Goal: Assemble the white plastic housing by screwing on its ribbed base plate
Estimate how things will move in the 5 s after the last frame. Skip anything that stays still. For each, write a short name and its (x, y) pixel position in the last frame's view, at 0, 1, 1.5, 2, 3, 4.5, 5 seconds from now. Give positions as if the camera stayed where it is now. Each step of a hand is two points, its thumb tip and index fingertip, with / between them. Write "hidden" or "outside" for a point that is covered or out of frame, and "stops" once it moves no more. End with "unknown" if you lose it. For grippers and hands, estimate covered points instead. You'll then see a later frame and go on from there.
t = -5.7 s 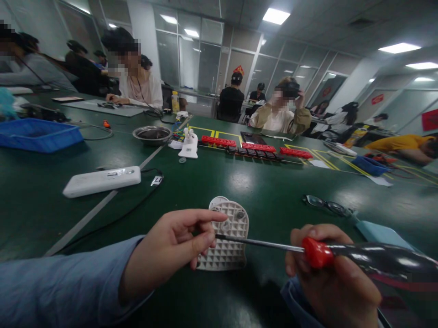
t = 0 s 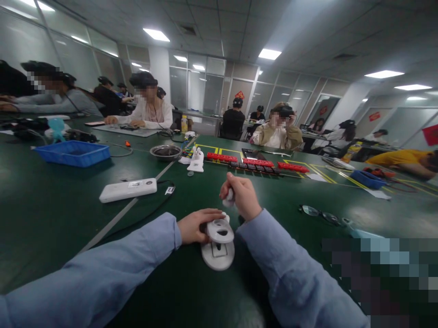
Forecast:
white plastic housing with ribbed base: (218, 244) (225, 202) (226, 187) (243, 179) (212, 243) stops
white two-pronged bracket: (229, 196) (264, 204) stops
round metal washer: hidden hidden hidden hidden (211, 195) (226, 194) (220, 195)
left hand: (209, 240)/(225, 218) (217, 189)/(207, 166) (220, 190)/(227, 186) (206, 197)/(213, 198) (211, 184)/(213, 184) (225, 201)/(229, 192) (213, 187)/(225, 194)
right hand: (229, 172)/(227, 195) (232, 179)/(226, 183) (231, 178)/(240, 172) (255, 165)/(258, 162) (217, 205)/(217, 193) (225, 198)/(223, 191) (217, 203)/(217, 188)

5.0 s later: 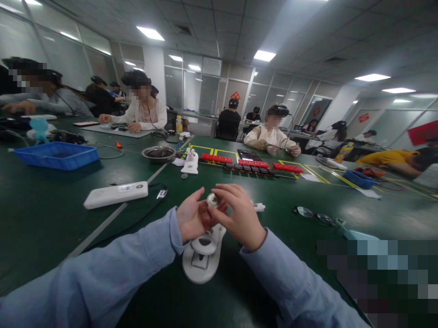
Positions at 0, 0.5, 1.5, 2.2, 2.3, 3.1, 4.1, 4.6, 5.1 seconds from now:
white plastic housing with ribbed base: (203, 254) (203, 254) (212, 251) (212, 250) (212, 250) (213, 249) (213, 249) (213, 249) (212, 238)
white two-pronged bracket: (259, 208) (251, 207) (219, 214) hidden hidden (218, 222) (218, 222) (218, 222) (216, 203)
round metal washer: (213, 200) hidden hidden hidden hidden hidden (213, 192) (228, 198) (241, 197)
left hand: (206, 191)/(218, 198) (199, 207)/(202, 202) (204, 246)/(212, 220) (206, 246)/(210, 222) (205, 236)/(209, 220) (195, 181)/(199, 185) (215, 185)/(218, 183) (216, 216)/(217, 186) (209, 222)/(206, 219)
right hand: (209, 209)/(209, 192) (254, 209)/(249, 198) (208, 220)/(209, 212) (221, 204)/(209, 195) (211, 212)/(200, 208) (232, 211)/(241, 207) (235, 192)/(237, 193) (233, 199)/(234, 198) (244, 195)/(244, 200)

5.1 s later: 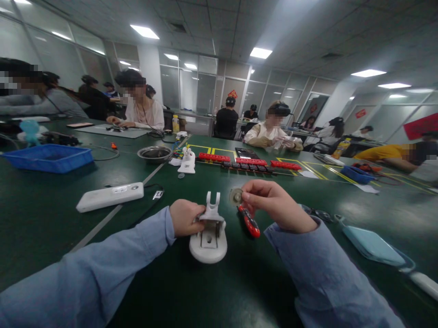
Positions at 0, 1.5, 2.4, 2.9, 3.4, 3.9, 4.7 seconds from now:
white plastic housing with ribbed base: (209, 238) (210, 225) (211, 219) (209, 220) (209, 227) (210, 234) (213, 245)
white two-pronged bracket: (213, 202) (210, 194) (211, 193) (214, 194) (216, 196) (218, 200) (219, 203)
round metal washer: (236, 196) hidden hidden hidden (238, 186) hidden hidden
left hand: (206, 222)/(203, 219) (210, 218)/(200, 225) (210, 214)/(209, 222) (209, 212)/(208, 222) (209, 215)/(206, 224) (209, 219)/(204, 227) (210, 224)/(202, 231)
right hand: (239, 194)/(240, 199) (215, 218)/(216, 213) (213, 212)/(212, 213) (211, 212)/(211, 210) (242, 183)/(245, 178) (229, 185)/(221, 196) (216, 199)/(214, 204)

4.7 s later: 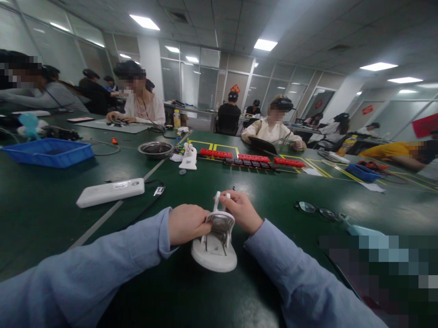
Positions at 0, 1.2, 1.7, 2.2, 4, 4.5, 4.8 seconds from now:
white plastic housing with ribbed base: (215, 244) (210, 257) (209, 260) (212, 227) (211, 243) stops
red and black screwdriver: (236, 193) (236, 193) (236, 193) (236, 193) (236, 193) (248, 213) (274, 171)
white two-pronged bracket: (222, 200) (219, 205) (219, 207) (209, 195) hidden hidden hidden
left hand: (212, 222)/(204, 229) (218, 231)/(205, 233) (217, 233)/(205, 231) (211, 219)/(201, 228) (208, 221)/(196, 229) (192, 206)/(191, 197) (194, 194)/(195, 193)
right hand: (218, 197)/(216, 202) (209, 212)/(216, 213) (207, 215)/(215, 216) (232, 201)/(227, 198) (218, 222)/(218, 208) (241, 207)/(238, 205) (273, 171)/(266, 156)

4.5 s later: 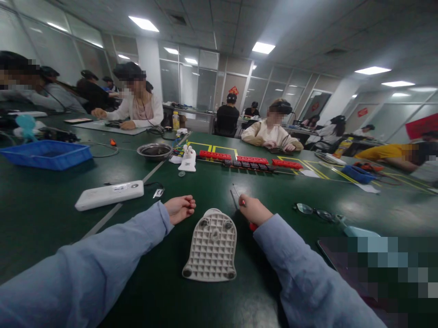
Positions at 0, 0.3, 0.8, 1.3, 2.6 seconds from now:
red and black screwdriver: (246, 215) (272, 173) (333, 243) (313, 303) (280, 270)
left hand: (191, 208)/(190, 199) (193, 196)/(194, 195) (184, 208)/(191, 203) (190, 254)/(201, 217) (188, 271)/(198, 225)
right hand: (240, 208)/(237, 206) (271, 173)/(264, 158) (303, 224)/(296, 203) (335, 290)/(304, 271) (298, 258)/(280, 251)

